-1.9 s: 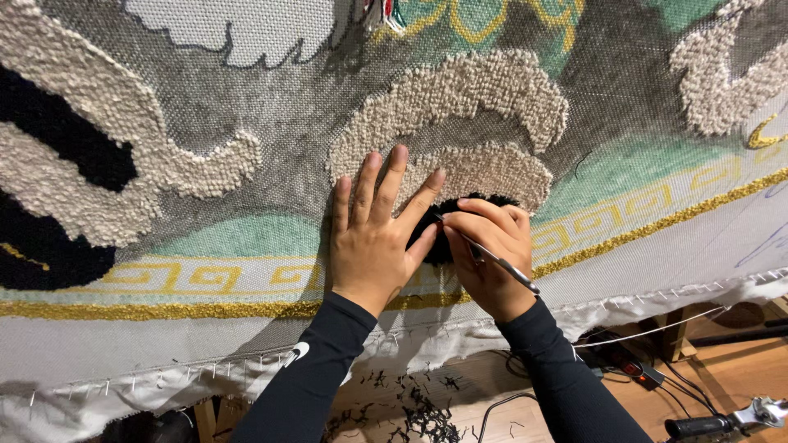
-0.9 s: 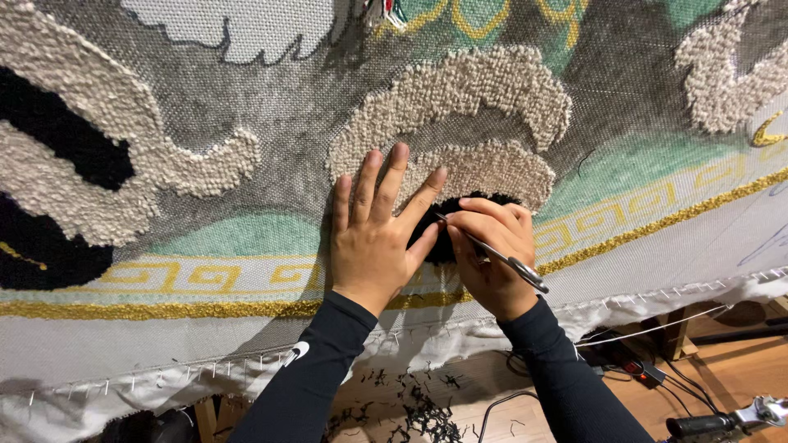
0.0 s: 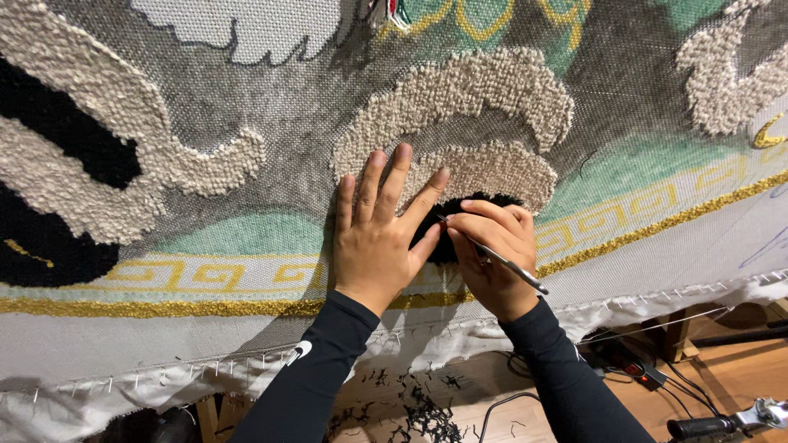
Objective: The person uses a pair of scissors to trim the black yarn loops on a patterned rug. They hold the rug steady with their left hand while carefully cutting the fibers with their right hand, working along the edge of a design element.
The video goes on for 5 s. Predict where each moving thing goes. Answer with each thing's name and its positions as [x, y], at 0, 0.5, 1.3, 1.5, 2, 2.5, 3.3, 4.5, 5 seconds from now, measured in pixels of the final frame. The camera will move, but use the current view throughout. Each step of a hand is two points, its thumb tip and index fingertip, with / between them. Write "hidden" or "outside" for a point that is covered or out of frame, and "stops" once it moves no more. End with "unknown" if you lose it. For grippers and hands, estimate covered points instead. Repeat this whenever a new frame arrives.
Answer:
small silver scissors: [494, 255] [491, 253] [491, 257] [534, 246] [585, 243] [593, 230] [563, 231] [538, 248] [532, 248]
left hand: [441, 225]/[446, 174] [441, 226]/[446, 174] [443, 230]/[448, 174] [460, 256]/[446, 175] [445, 279]/[423, 185] [408, 313]/[400, 255] [430, 320]/[420, 274] [459, 289]/[466, 242] [480, 268]/[462, 221]
right hand: [453, 226]/[454, 226] [447, 227]/[449, 223] [446, 228]/[449, 223] [487, 229]/[489, 223] [546, 234]/[557, 218] [569, 232]/[561, 218] [550, 230]/[541, 225] [502, 235]/[507, 220] [494, 230]/[501, 217]

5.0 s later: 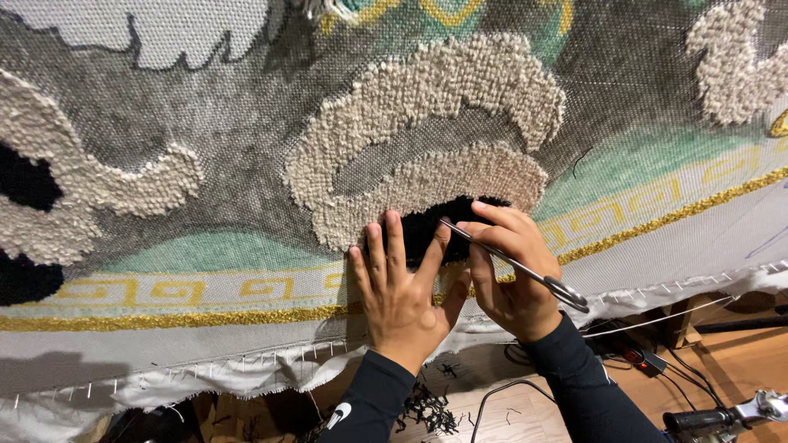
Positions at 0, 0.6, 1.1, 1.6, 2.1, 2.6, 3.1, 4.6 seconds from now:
small silver scissors: [513, 262] [505, 260] [492, 259] [502, 263] [506, 265] [486, 263] [498, 267] [494, 265]
left hand: [462, 275]/[442, 224] [464, 273]/[443, 225] [458, 281]/[448, 241] [462, 280]/[447, 230] [462, 280]/[449, 231] [463, 282]/[447, 236] [449, 294]/[442, 246] [456, 288]/[445, 243]
right hand: [472, 241]/[478, 228] [464, 239]/[469, 228] [457, 240]/[453, 227] [461, 239]/[460, 232] [464, 241]/[462, 233] [452, 238]/[446, 226] [459, 241]/[456, 236] [456, 241]/[452, 235]

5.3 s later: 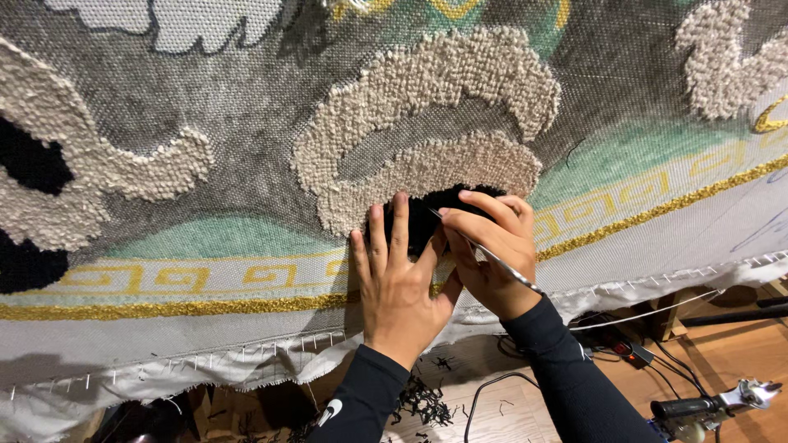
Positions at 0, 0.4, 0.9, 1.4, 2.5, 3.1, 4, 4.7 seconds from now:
left hand: [459, 271]/[443, 229] [450, 275]/[444, 229] [438, 290]/[433, 264] [441, 283]/[442, 238] [443, 281]/[440, 234] [438, 288]/[446, 227] [443, 282]/[445, 234] [446, 281]/[440, 237]

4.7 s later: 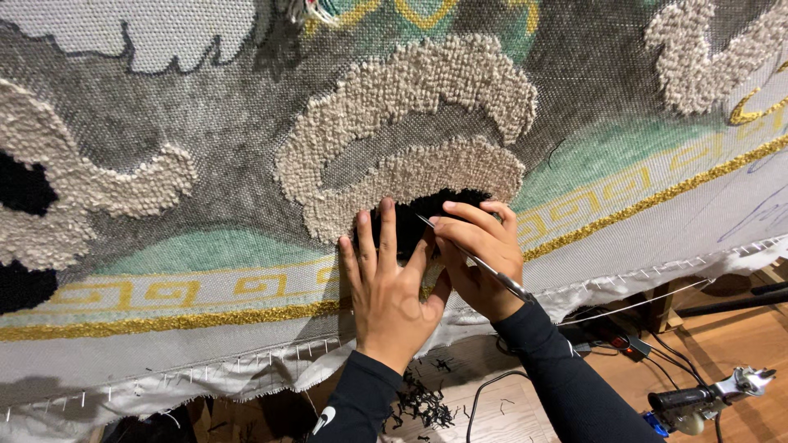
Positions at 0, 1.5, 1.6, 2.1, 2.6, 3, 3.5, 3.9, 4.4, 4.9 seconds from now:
left hand: [436, 285]/[428, 240] [437, 282]/[429, 234] [435, 283]/[430, 229] [448, 276]/[432, 220] [444, 278]/[428, 233] [440, 286]/[422, 214] [442, 294]/[423, 240] [433, 288]/[423, 219] [424, 297]/[424, 218] [455, 269]/[419, 218]
right hand: [441, 235]/[440, 229] [433, 226]/[432, 218] [440, 230]/[437, 222] [441, 229]/[440, 219] [433, 220]/[432, 210] [441, 224]/[439, 215] [428, 217]/[429, 207] [441, 224]/[440, 217] [442, 222]/[440, 216] [433, 229]/[432, 220]

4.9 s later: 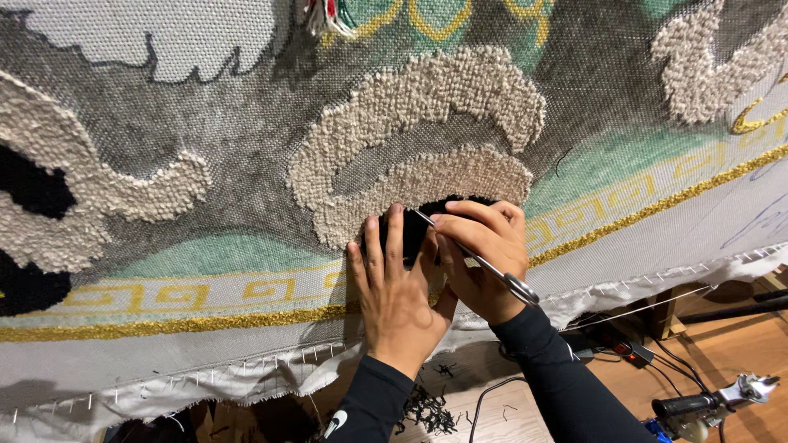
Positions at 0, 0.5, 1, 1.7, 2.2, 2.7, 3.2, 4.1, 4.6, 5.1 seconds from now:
small silver scissors: [477, 257] [463, 251] [471, 255] [461, 253] [465, 252] [460, 251] [468, 254] [477, 253] [471, 252] [469, 248]
left hand: [462, 275]/[427, 224] [457, 288]/[422, 279] [453, 280]/[424, 245] [435, 301]/[418, 288] [444, 285]/[416, 271] [450, 289]/[421, 242] [452, 285]/[419, 268] [441, 287]/[422, 230] [448, 282]/[422, 245] [454, 282]/[424, 257]
right hand: [442, 235]/[441, 226] [429, 228]/[428, 219] [433, 235]/[432, 224] [424, 232]/[424, 220] [430, 232]/[430, 222] [422, 231]/[424, 219] [432, 231]/[431, 223] stops

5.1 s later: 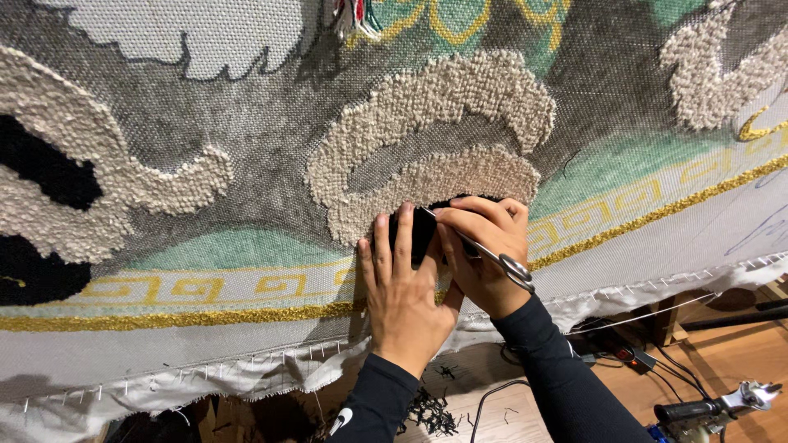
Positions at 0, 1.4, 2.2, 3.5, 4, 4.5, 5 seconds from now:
small silver scissors: [480, 247] [487, 250] [540, 259] [529, 255] [504, 265] [485, 260] [477, 259]
left hand: [462, 281]/[433, 257] [457, 281]/[430, 233] [466, 282]/[456, 227] [450, 263]/[413, 193] [442, 236]/[412, 192] [438, 238]/[415, 192] [431, 230]/[414, 191]
right hand: [442, 226]/[442, 218] [446, 225]/[446, 218] [501, 243]/[498, 228] [499, 257]/[491, 235] [465, 250]/[467, 237] [449, 247]/[450, 236] [439, 247]/[439, 235]

